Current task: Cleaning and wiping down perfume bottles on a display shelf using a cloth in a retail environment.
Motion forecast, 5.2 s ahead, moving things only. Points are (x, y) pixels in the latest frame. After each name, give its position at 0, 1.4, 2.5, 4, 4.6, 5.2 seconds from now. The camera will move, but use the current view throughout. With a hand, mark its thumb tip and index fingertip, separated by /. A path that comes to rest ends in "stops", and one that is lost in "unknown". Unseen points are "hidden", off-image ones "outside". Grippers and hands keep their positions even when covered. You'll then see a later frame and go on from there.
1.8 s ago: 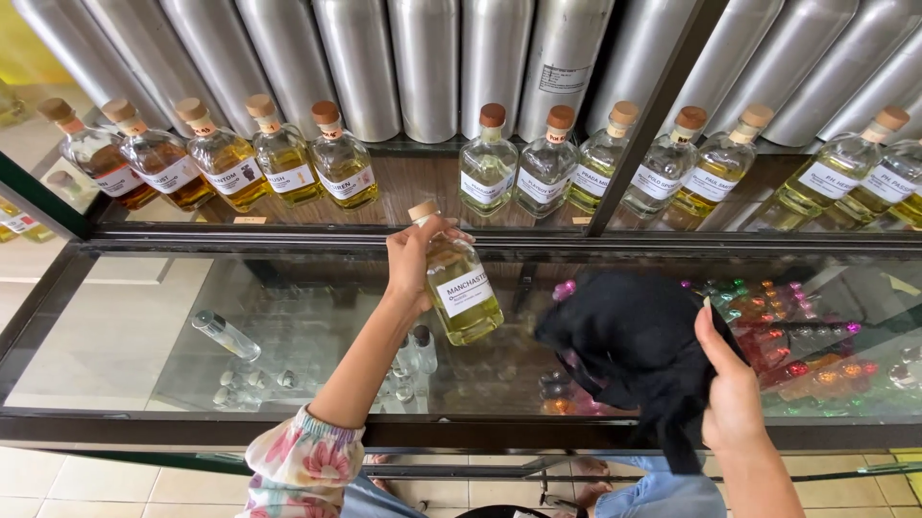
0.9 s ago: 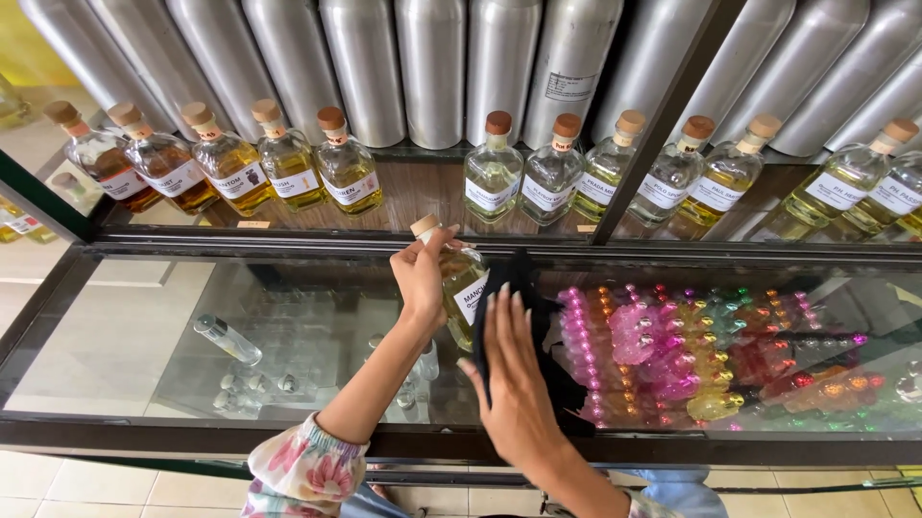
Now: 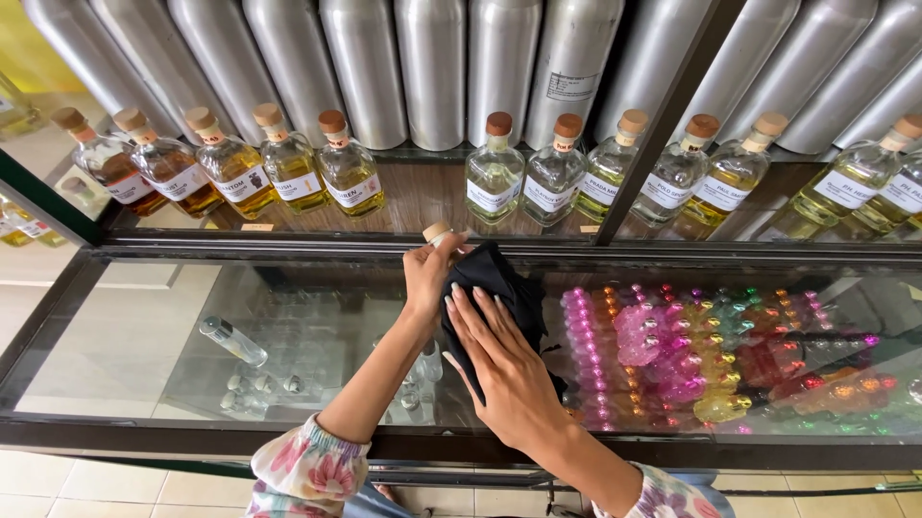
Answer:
glass perfume bottle labeled Manchaster Utd: (464, 285) (488, 298) (492, 289) (451, 266) (447, 259) (484, 288)
black cloth: (498, 317) (530, 352) (545, 353) (504, 282) (506, 272) (513, 327)
left hand: (464, 232)/(468, 252) (475, 227)/(485, 250) (463, 256)/(502, 256) (442, 253)/(440, 236) (418, 246)/(430, 235) (479, 245)/(476, 250)
right hand: (457, 359)/(451, 306) (486, 366)/(532, 287) (556, 318)/(548, 337) (440, 304)/(453, 237) (439, 332)/(448, 271) (505, 285)/(513, 249)

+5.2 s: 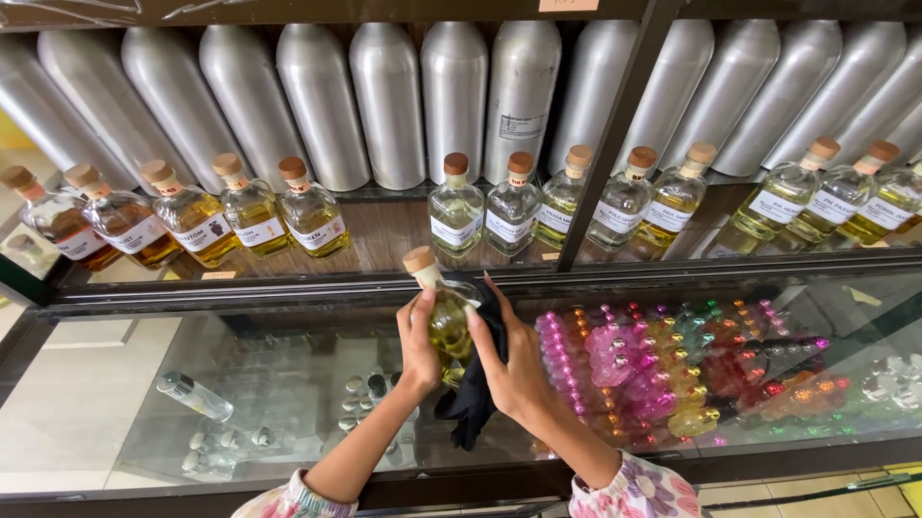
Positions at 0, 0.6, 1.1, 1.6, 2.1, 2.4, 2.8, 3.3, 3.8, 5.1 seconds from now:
glass perfume bottle labeled Manchaster Utd: (451, 322) (433, 311) (436, 314) (486, 284) (477, 297) (466, 296) (465, 294) (489, 304) (476, 302) (537, 287)
black cloth: (480, 360) (479, 337) (479, 343) (522, 353) (516, 363) (516, 333) (484, 339) (505, 344) (507, 388) (576, 323)
left hand: (443, 280)/(442, 285) (407, 276)/(432, 284) (409, 272)/(438, 284) (456, 248)/(457, 240) (488, 258)/(454, 269) (453, 263)/(458, 287) (459, 274)/(469, 314) (477, 268)/(481, 316) (427, 260)/(469, 257) (491, 235)/(498, 214)
right hand: (469, 319)/(475, 282) (454, 380)/(463, 333) (454, 391)/(466, 339) (498, 318)/(525, 278) (519, 324)/(523, 303) (480, 365)/(498, 308) (462, 296)/(486, 244) (512, 251)/(494, 253) (523, 343)/(531, 292) (580, 301)/(546, 271)

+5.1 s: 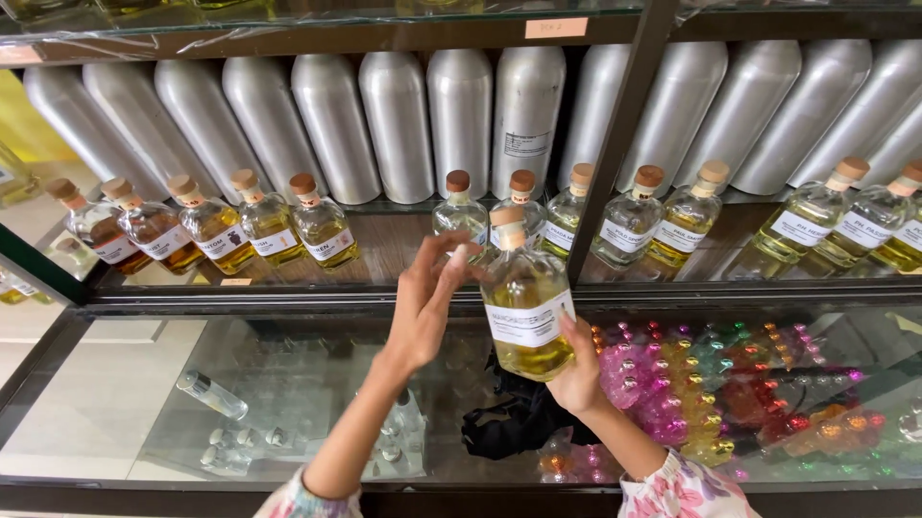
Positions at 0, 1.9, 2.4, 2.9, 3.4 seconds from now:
glass perfume bottle labeled Manchaster Utd: (527, 305) hidden outside outside outside
right hand: (566, 321)/(536, 290) (587, 276)/(519, 270) (579, 281)/(516, 280) (560, 281)/(505, 282) (547, 285)/(495, 294)

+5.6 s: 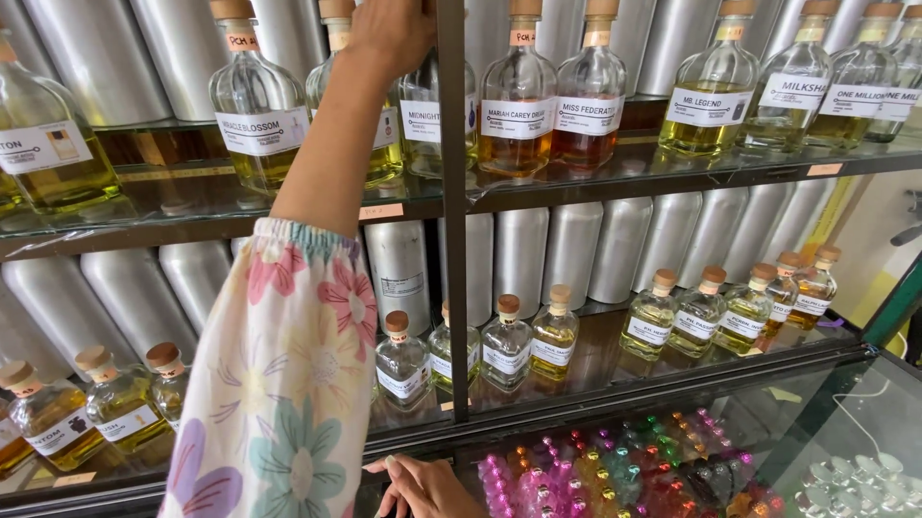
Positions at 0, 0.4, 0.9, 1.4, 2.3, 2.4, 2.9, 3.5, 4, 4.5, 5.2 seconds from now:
glass perfume bottle labeled Midnight Fantasy: (429, 112) (422, 52) (318, 93) (140, 162) outside outside outside outside outside stops
left hand: (417, 58)/(394, 46) (314, 121)/(285, 122) unknown
right hand: (388, 457)/(363, 470) (391, 458)/(365, 465) (389, 461)/(364, 470) (392, 466)/(367, 468) outside outside outside outside (450, 483)/(474, 509) outside (508, 464)/(482, 445)

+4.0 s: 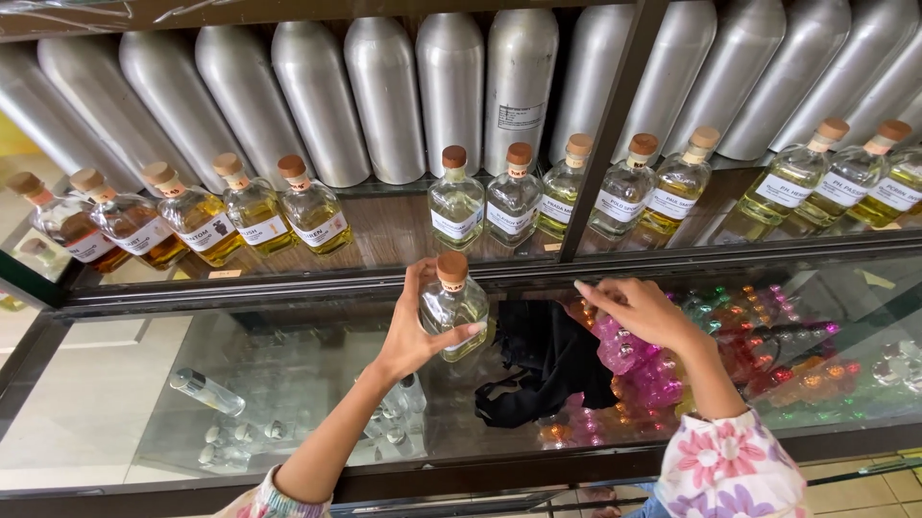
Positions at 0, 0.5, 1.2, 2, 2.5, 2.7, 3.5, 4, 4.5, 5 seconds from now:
black cloth: (545, 363) (541, 360) (589, 338) (589, 342) (605, 336) (646, 346) (648, 398) (635, 407) (632, 410) (652, 413)
left hand: (478, 331)/(440, 261) (476, 335)/(429, 257) (549, 292)/(523, 289) (558, 288)/(542, 294) (526, 288)/(529, 289) (533, 301)/(536, 306) (587, 371)/(588, 345) (546, 345)/(557, 300) (544, 339)/(542, 300) (604, 352)/(586, 314)
right hand: (585, 295)/(597, 320) (558, 330)/(560, 325) (635, 287)/(606, 271) (556, 352)/(559, 279) (639, 281)/(620, 281) (686, 262)/(665, 268) (619, 305)/(630, 289) (610, 368)/(600, 345) (611, 375)/(588, 351) (622, 381)/(606, 349)

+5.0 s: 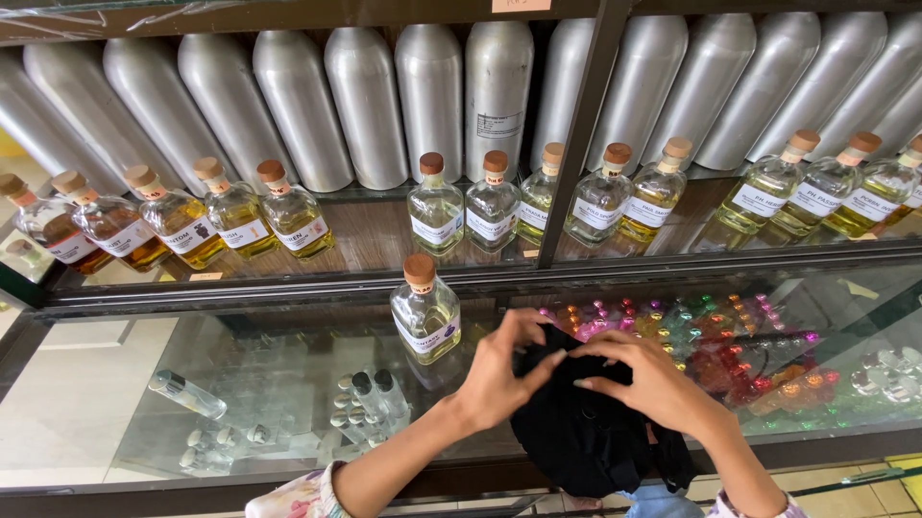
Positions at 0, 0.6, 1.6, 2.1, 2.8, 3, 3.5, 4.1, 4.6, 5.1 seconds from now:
black cloth: (591, 417) (595, 419) (568, 356) (572, 373) (581, 384) (673, 461) (594, 416) (524, 371) (516, 367) (525, 390)
left hand: (561, 358)/(545, 321) (547, 358)/(541, 336) (557, 308)/(538, 298) (544, 306)/(529, 321) (587, 321)/(573, 308) (718, 421)/(684, 387) (515, 294)/(507, 333) (438, 308)/(447, 287) (401, 272)/(450, 292) (383, 280)/(420, 288)
right hand: (585, 387)/(571, 356) (574, 359)/(571, 332) (551, 372)/(570, 305) (569, 354)/(565, 311) (597, 352)/(611, 262) (722, 434)/(708, 330) (581, 340)/(576, 311) (486, 276)/(490, 259) (471, 308)/(471, 290) (449, 354)/(436, 336)

